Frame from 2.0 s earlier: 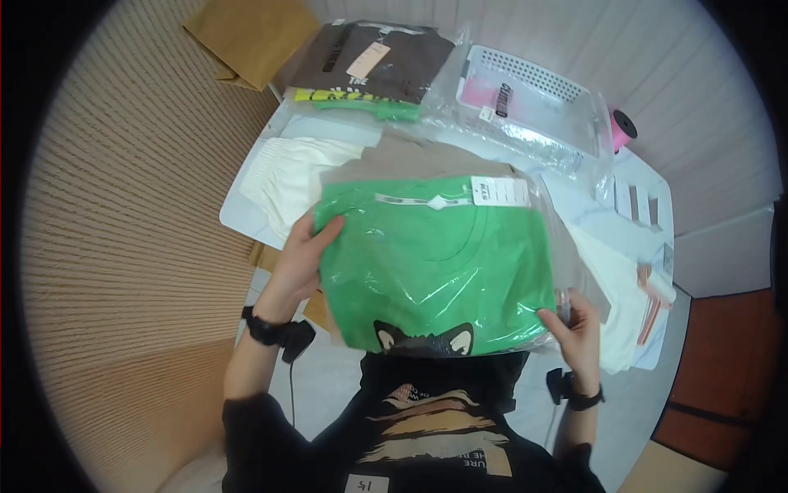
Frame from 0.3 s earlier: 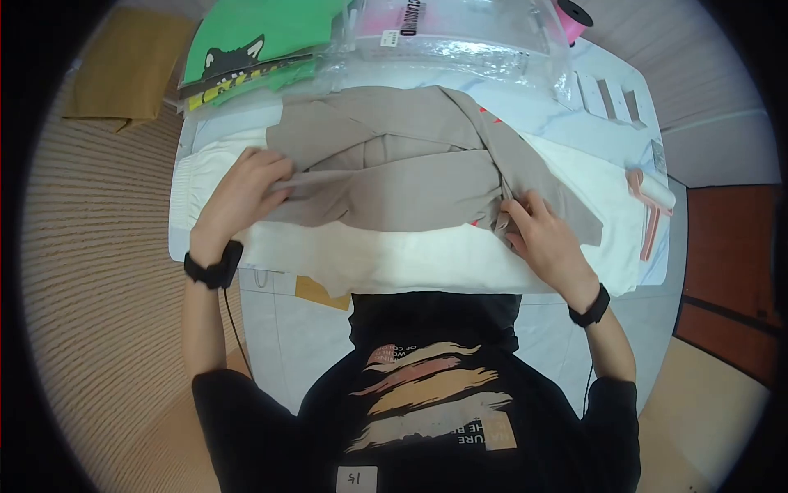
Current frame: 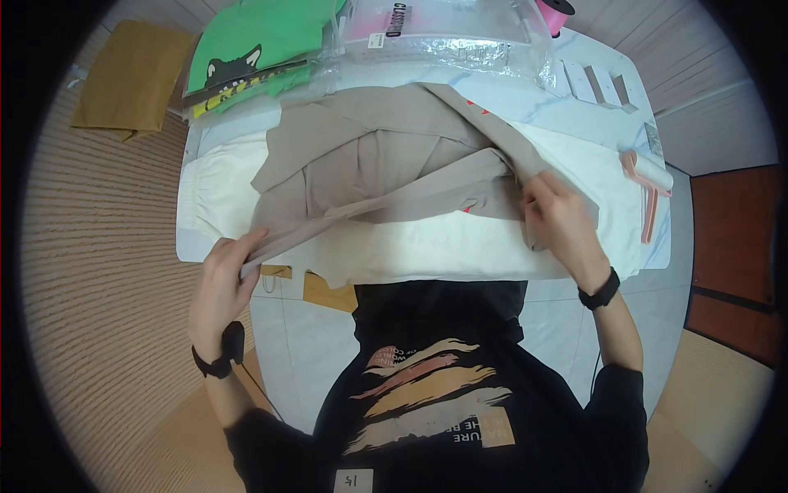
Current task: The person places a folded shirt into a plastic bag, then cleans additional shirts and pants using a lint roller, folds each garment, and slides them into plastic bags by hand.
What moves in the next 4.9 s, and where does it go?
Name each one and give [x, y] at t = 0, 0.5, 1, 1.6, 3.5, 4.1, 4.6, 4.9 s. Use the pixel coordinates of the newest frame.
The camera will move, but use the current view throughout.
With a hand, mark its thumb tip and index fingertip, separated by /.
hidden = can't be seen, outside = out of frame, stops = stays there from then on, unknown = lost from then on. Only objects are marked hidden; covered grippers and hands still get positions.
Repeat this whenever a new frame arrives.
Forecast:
gray printed T-shirt: [400, 160] [414, 172] [409, 186] [398, 181] [199, 70] outside [488, 420] [449, 193]
left hand: [250, 267]/[257, 233] [258, 290]/[264, 266] [279, 297]/[274, 284] [228, 269]/[211, 256] unknown
right hand: [531, 205]/[534, 197] [599, 168]/[601, 143] [572, 224]/[565, 211] [668, 205]/[660, 186] unknown

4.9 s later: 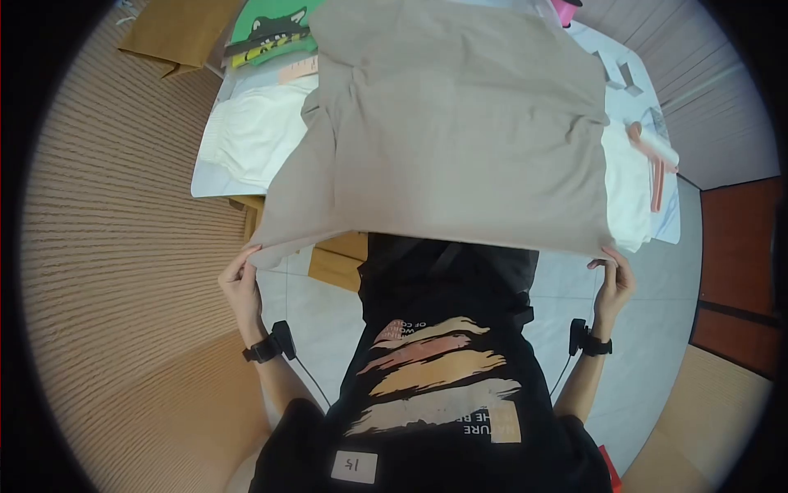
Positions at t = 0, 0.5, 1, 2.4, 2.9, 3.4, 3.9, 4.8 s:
gray printed T-shirt: [449, 129] [437, 168] [435, 173] [335, 130] [339, 137] [362, 134] [382, 161] [349, 129]
left hand: [255, 257]/[257, 246] [245, 289]/[243, 277] [272, 315]/[274, 308] [273, 168]/[261, 164] [268, 172]/[256, 170] [309, 238]/[302, 218] [299, 267]/[297, 263] [260, 196]/[264, 196]
right hand: [606, 258]/[602, 246] [624, 299]/[622, 295] [645, 312]/[639, 309] [294, 80]/[278, 81] [290, 69]/[288, 61] [327, 180]/[304, 179] [352, 288]/[345, 285] [378, 152]/[383, 147]

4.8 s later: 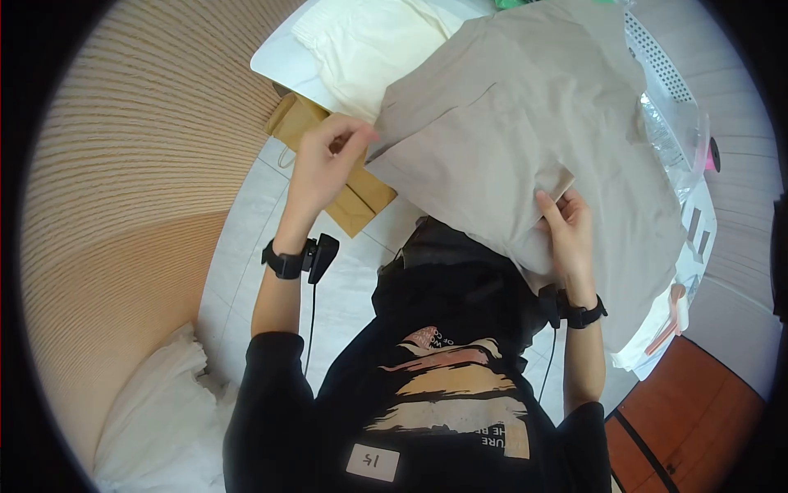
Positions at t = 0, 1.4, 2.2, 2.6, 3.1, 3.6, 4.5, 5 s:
gray printed T-shirt: [536, 148] [526, 174] [522, 168] [520, 163] [569, 191] [578, 213] [588, 249] [595, 274]
left hand: [374, 135]/[374, 135] [374, 175]/[376, 167] [366, 169]/[365, 150] [366, 174]/[367, 157] [351, 164]/[346, 143] [440, 238]/[447, 235] [534, 205]/[556, 200] [539, 202]/[564, 195]
right hand: [540, 189]/[537, 179] [483, 258]/[492, 250] [470, 265]/[473, 276] [476, 257]/[479, 267] [505, 296]/[511, 270] [577, 340]/[577, 338] [544, 389]/[558, 378] [578, 397]/[585, 391]

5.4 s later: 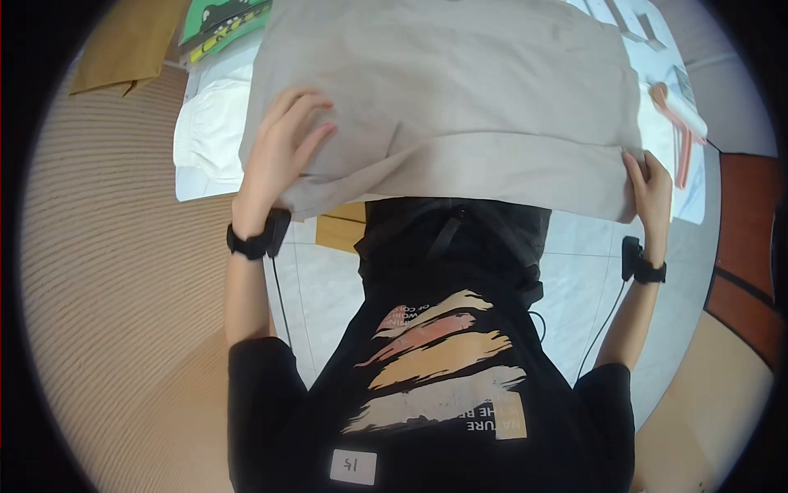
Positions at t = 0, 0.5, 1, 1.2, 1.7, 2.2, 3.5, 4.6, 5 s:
gray printed T-shirt: [449, 105] [408, 108] [402, 115] [431, 115] [423, 86] [390, 78] [334, 68] [323, 67] [313, 75]
left hand: [328, 130]/[329, 106] [341, 204]/[338, 182] [284, 221]/[279, 206] [289, 183]/[283, 159] [284, 87]/[279, 75] [234, 132]/[229, 141] [229, 199]/[221, 189] [249, 183]/[240, 179] [249, 188]/[239, 180]
right hand: [630, 152]/[642, 169] [654, 167]/[644, 172] [638, 171]/[632, 177] [630, 170]/[626, 173] [659, 155]/[654, 152] [629, 124]/[631, 117] [372, 55]/[389, 46] [325, 24]/[330, 16] [320, 13]/[325, 6]

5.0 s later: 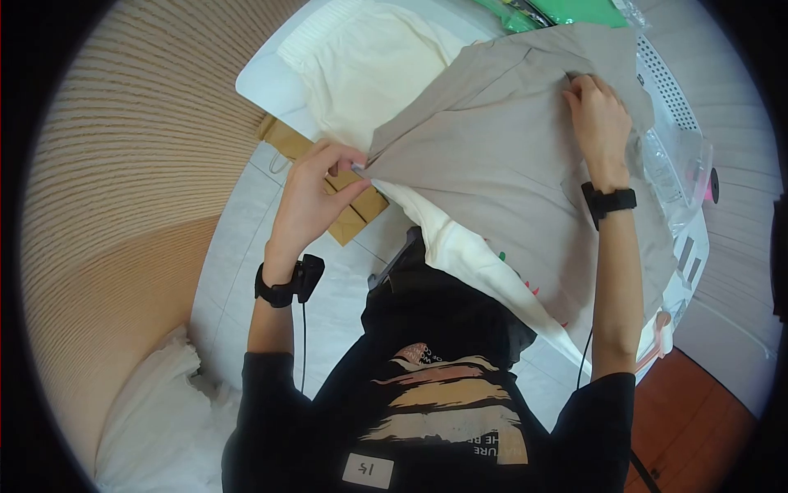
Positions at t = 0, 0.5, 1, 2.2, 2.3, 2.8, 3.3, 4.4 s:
gray printed T-shirt: [536, 160] [545, 163] [560, 186] [537, 166] [543, 163] [533, 168] [546, 161] [562, 191]
left hand: [366, 185]/[361, 167] [376, 161]/[365, 155] [435, 134]/[413, 131] [374, 173]/[377, 158] [380, 168]/[376, 155] [366, 170]/[361, 151] [409, 208]/[420, 163] [493, 144]/[521, 106]
right hand: [571, 90]/[580, 90] [567, 206]/[578, 205] [583, 158]/[585, 161] [441, 162]/[425, 138] [416, 145]/[407, 124] [416, 148]/[431, 126] [508, 87]/[513, 66] [584, 130]/[599, 137]

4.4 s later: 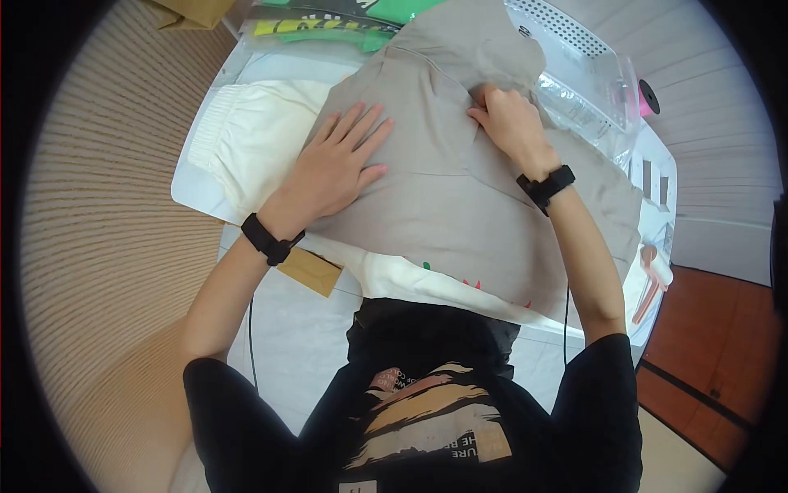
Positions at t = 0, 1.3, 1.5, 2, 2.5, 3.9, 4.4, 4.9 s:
gray printed T-shirt: [468, 179] [470, 162] [468, 160] [452, 194] [412, 207] [397, 186] [402, 186] [456, 206]
left hand: [379, 167]/[390, 121] outside [477, 13]/outside [319, 88]/[330, 86] [327, 230]/[301, 213] [296, 223]/[285, 226] [303, 219]/[289, 221] [308, 216]/[293, 218]
right hand: [473, 110]/[492, 108] [533, 8]/outside [525, 18]/[530, 5] [490, 218]/[480, 204] [402, 140]/[386, 126] [428, 263]/[417, 250] [415, 261]/[403, 249] [417, 260]/[403, 247]

